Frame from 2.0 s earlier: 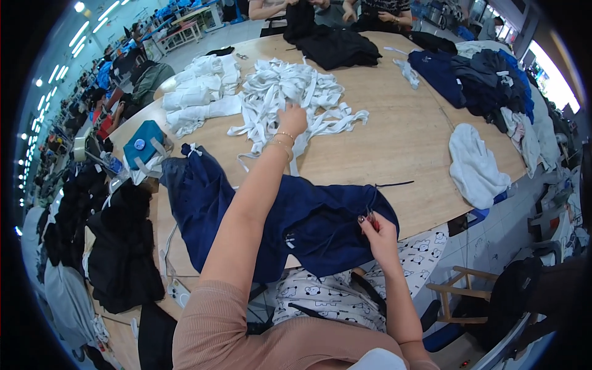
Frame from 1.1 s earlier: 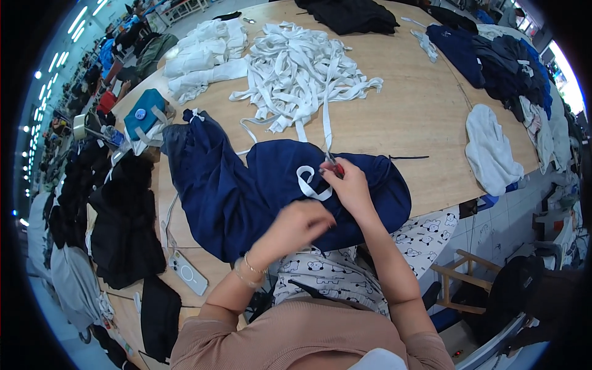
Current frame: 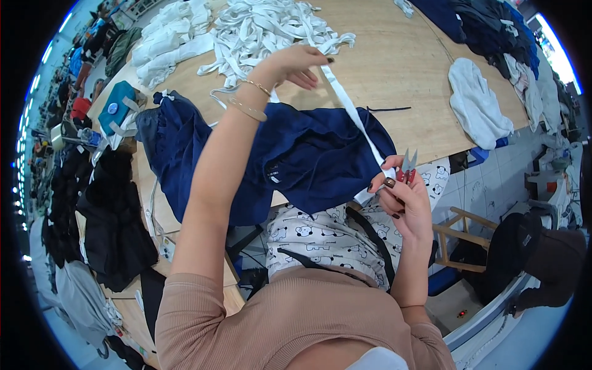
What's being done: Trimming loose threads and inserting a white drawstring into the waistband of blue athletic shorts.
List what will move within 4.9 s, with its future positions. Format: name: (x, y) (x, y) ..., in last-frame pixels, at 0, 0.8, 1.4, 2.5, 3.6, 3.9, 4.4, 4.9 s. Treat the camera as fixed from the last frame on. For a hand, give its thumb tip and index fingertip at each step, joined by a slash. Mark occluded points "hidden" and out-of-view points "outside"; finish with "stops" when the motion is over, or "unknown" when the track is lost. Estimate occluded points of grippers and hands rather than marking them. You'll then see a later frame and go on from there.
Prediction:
navy blue shorts: (310, 155) (310, 155) (310, 155) (310, 155) (310, 155) (310, 155) (310, 155) (310, 140)
red thread snips: (406, 170) (373, 222) (375, 118) (333, 110) (405, 106) (411, 113) (416, 118) (416, 118)
short white fabric strip: (361, 128) (331, 150) (335, 157) (330, 164) (245, 14) (273, 31) (410, 159) (342, 114)
left hand: (328, 61)/(324, 64) (303, 72)/(311, 68) (318, 94)/(325, 84) (320, 118)/(337, 84) outside outside (365, 62)/(359, 48) (309, 60)/(313, 66)
right hand: (392, 183)/(386, 165) (375, 220)/(367, 222) (379, 109)/(365, 123) (335, 110)/(341, 122) (400, 108)/(399, 110) (411, 118)/(421, 110) (458, 95)/(439, 113) (352, 122)/(356, 125)

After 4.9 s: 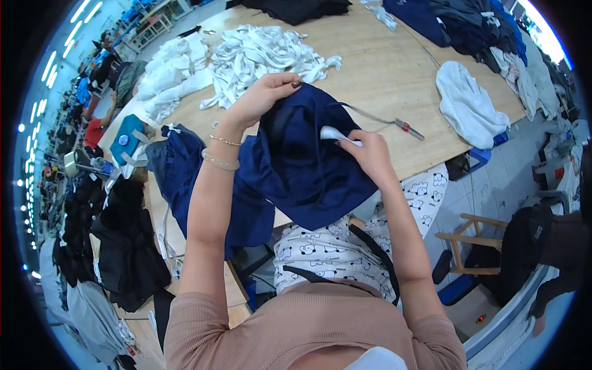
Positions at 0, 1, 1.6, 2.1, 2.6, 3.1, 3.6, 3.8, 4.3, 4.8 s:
navy blue shorts: (305, 162) (320, 142) (348, 139) (384, 176) (381, 216) (368, 214) (326, 177) (313, 184) (328, 178) (319, 175)
short white fabric strip: (335, 135) (446, 116) (409, 134) (401, 135) (405, 170) (403, 190) (396, 102) (354, 162) (374, 179) (343, 168)
left hand: (297, 88)/(301, 93) (247, 72)/(257, 79) (313, 63)/(334, 52) (392, 158)/(388, 75) (371, 202)/(369, 185) (358, 212)/(374, 191) (371, 183)/(382, 119) (384, 175)/(384, 142) (356, 158)/(356, 149) (360, 177)/(358, 164)
right hand: (344, 142)/(349, 144) (428, 96)/(419, 79) (385, 116)/(396, 87) (398, 116)/(393, 107) (396, 158)/(384, 146) (395, 180)/(380, 162) (409, 108)/(408, 110) (365, 161)/(359, 149) (396, 179)/(391, 171) (406, 154)/(398, 162)

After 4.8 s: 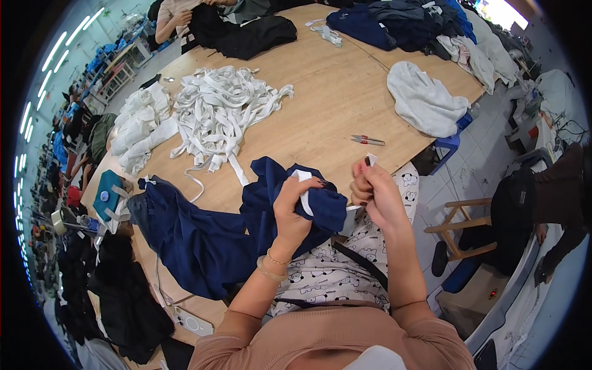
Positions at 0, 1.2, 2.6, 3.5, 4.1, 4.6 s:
navy blue shorts: (282, 203) (284, 208) (288, 214) (295, 207) (309, 232) (300, 228)
short white fabric strip: (305, 192) (329, 181) (283, 186) (310, 207) (314, 206) (295, 173)
left hand: (323, 196)/(318, 185) (320, 203)/(314, 194) (275, 173)/(289, 174) (274, 190)/(274, 199) (288, 195)/(294, 195) (282, 170)/(287, 175)
right hand: (362, 165)/(356, 174) (343, 164)/(336, 169) (292, 187)/(292, 179) (337, 179)/(336, 181) (326, 174)/(325, 177) (302, 189)/(294, 190)

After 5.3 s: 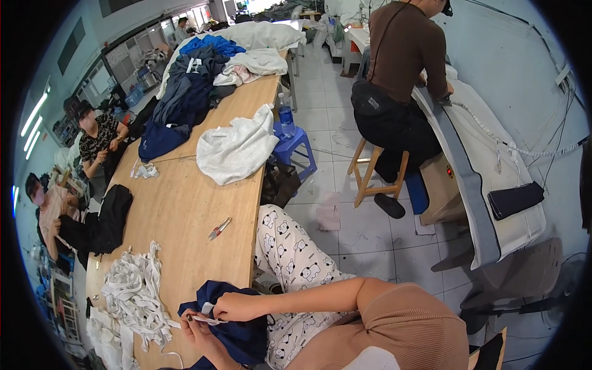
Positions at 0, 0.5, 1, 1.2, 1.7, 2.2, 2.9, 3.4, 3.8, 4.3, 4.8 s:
navy blue shorts: (236, 331) (236, 334) (234, 328) (238, 330) (243, 335) (241, 336) (245, 329) (244, 328) (243, 329) (240, 334) (258, 332)
short white fabric strip: (205, 317) (211, 313) (221, 323) (213, 320) (204, 315) (195, 322) (215, 322) (221, 334) (225, 321) (224, 327) (236, 328)
left hand: (187, 317)/(190, 314) (213, 322)/(212, 320) (193, 321)/(199, 318) (211, 318)/(212, 314) (213, 317)/(213, 310) (198, 322)/(192, 305) (219, 324)/(216, 316) (218, 323)/(219, 320) (222, 327)/(222, 328) (215, 324)/(218, 319) (238, 333)/(246, 334)
right hand: (221, 319)/(221, 318) (217, 310)/(225, 310) (223, 320)/(223, 323) (220, 317)/(223, 318) (216, 316)/(220, 313) (211, 317)/(214, 315) (221, 322)/(219, 315) (226, 323)/(227, 316) (223, 303)/(223, 300) (207, 318)/(210, 312) (203, 302)/(209, 301)

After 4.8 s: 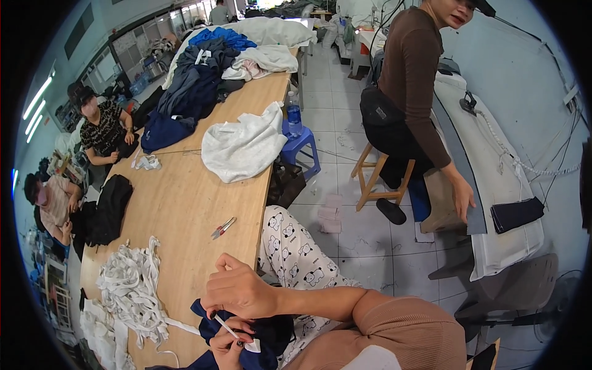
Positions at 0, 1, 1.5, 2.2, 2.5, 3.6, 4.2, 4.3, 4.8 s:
navy blue shorts: (259, 340) outside outside (209, 351) (211, 316) (218, 309) (215, 313) stops
tied bundle of navy and gray shorts: outside outside outside (157, 346) (155, 307) (171, 280) stops
short white fabric strip: (237, 335) outside outside (143, 348) (142, 298) (149, 288) stops
long white fabric strip: hidden hidden outside outside outside (196, 305) (172, 310) (185, 292) (180, 290)
left hand: (240, 341)/(247, 341) outside outside (216, 340)/(191, 335) (226, 291)/(200, 283) (194, 350)/(202, 354) (150, 301)/(157, 301) (169, 301)/(173, 302) (174, 303)/(175, 297)
right hand: (206, 311)/(212, 310) outside (178, 355)/(170, 356) (187, 331)/(187, 331) (189, 303)/(189, 308) (189, 299)/(189, 296) (178, 317)/(177, 317) (175, 305)/(170, 302) (174, 292)/(172, 297)

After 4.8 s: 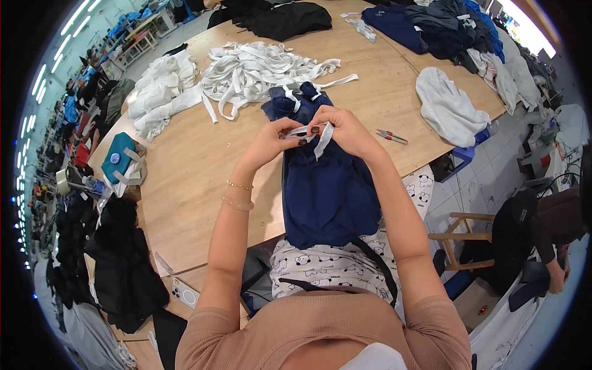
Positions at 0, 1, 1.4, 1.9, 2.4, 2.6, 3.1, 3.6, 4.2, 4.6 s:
navy blue shorts: (328, 185) (328, 185) (328, 185) (325, 176) (327, 173) (321, 180) stops
tied bundle of navy and gray shorts: (313, 106) (313, 106) (313, 106) (313, 106) (324, 115) (314, 113) stops
long white fabric strip: (313, 133) (312, 157) (308, 171) (308, 172) (309, 153) (313, 132) (301, 129) (269, 129) (307, 148) (312, 164)
left hand: (300, 137)/(304, 134) (304, 162)/(308, 150) (279, 123)/(275, 124) (287, 107)/(289, 103) (292, 100)/(295, 95) (300, 132)/(312, 126) (294, 126)/(307, 128) (284, 135)/(290, 124) (254, 134)/(258, 136) (238, 151)/(238, 154)
right hand: (319, 130)/(311, 132) (322, 177)/(315, 161) (317, 189)/(309, 171) (318, 190)/(311, 173) (320, 170)/(316, 155) (326, 151)/(318, 135) (320, 143)/(312, 127) (300, 137)/(299, 127) (353, 127)/(357, 130) (383, 120)/(384, 125)

